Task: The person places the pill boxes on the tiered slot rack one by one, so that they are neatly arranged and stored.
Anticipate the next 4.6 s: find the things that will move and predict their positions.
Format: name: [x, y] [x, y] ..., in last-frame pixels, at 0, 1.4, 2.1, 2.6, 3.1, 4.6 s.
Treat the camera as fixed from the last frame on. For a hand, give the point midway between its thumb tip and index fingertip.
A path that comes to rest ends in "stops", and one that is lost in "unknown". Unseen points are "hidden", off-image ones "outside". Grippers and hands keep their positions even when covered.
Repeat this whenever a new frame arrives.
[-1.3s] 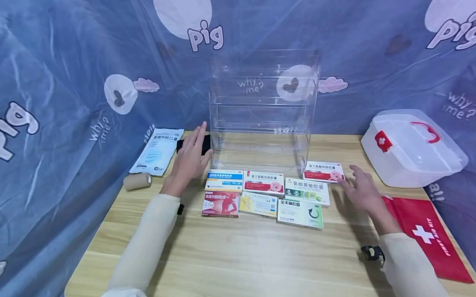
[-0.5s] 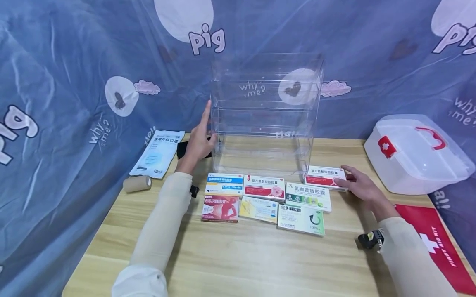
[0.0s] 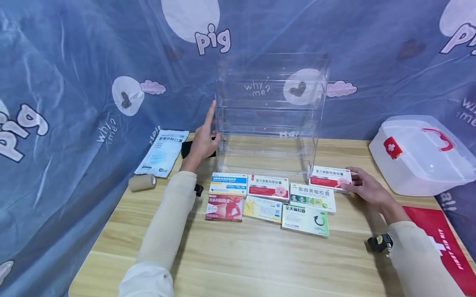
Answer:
red and white pill box: [330, 178] [322, 49] [259, 64] [240, 65] stops
right hand: [351, 177] [354, 39] [285, 53] [268, 57] [286, 60] [336, 202]

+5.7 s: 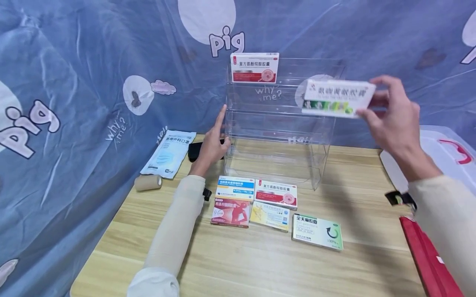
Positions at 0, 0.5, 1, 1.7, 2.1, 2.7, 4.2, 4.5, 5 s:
white pill box with green picture stripe: [338, 98] [318, 43] [308, 62] [304, 68] stops
green and white pill box with ring logo: [318, 232] [318, 232] [318, 232] [318, 232] [318, 232] [318, 232] [319, 215] [317, 191] [298, 121]
right hand: [373, 94] [353, 32] [341, 47] [336, 61] [347, 81] [338, 192] [340, 212] [341, 187] [325, 114]

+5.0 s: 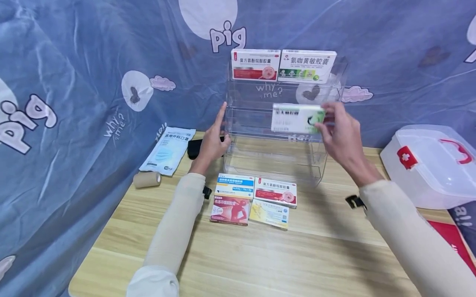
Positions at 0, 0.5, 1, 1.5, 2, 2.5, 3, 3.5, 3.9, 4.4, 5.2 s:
green and white pill box with ring logo: [298, 120] [284, 84] [265, 95] [251, 95] stops
red and white pill box: [275, 192] [275, 192] [275, 192] [275, 192] [275, 192] [275, 192] [278, 195] [284, 199] [288, 202] [298, 168] [315, 75]
right hand: [327, 114] [312, 76] [290, 88] [278, 88] [282, 111] [283, 194] [290, 217] [306, 200] [309, 204] [328, 167] [347, 64]

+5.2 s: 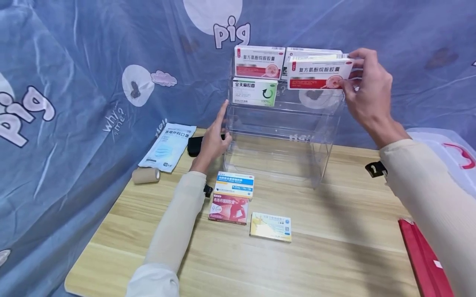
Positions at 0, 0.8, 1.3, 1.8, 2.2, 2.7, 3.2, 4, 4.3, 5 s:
red and white pill box: [320, 74] [300, 94] stops
yellow and white pill box: [271, 227] [271, 227] [271, 227] [271, 227] [271, 227] [265, 229] [267, 216] [286, 114] [269, 122] [245, 120]
right hand: [353, 64] [332, 86] [333, 90] [298, 149] [285, 215] [289, 234] [297, 213] [315, 110] [295, 117] [269, 116]

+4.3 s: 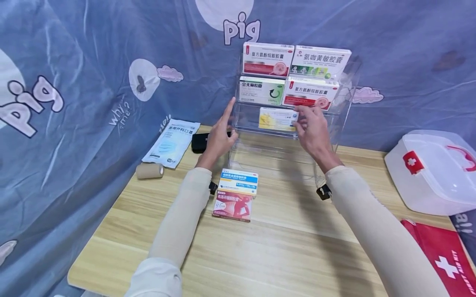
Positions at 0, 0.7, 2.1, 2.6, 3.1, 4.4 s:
yellow and white pill box: [278, 120] [254, 117] stops
pinkish red pill box: [232, 205] [232, 205] [232, 206] [236, 214] [252, 218] [298, 154]
right hand: [301, 115] [276, 114] [244, 209] [249, 218] [267, 220] [321, 155]

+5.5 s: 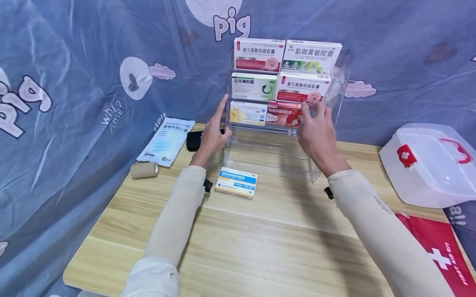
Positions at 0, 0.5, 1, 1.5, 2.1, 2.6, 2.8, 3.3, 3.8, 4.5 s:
blue, white and orange pill box: [237, 182] [237, 182] [237, 182] [236, 182] [242, 191] [255, 172] [272, 148] [280, 138] [261, 137] [251, 138]
right hand: [310, 111] [310, 114] [271, 160] [256, 187] [263, 191] [279, 171] [297, 150] [307, 137] [287, 136] [276, 140]

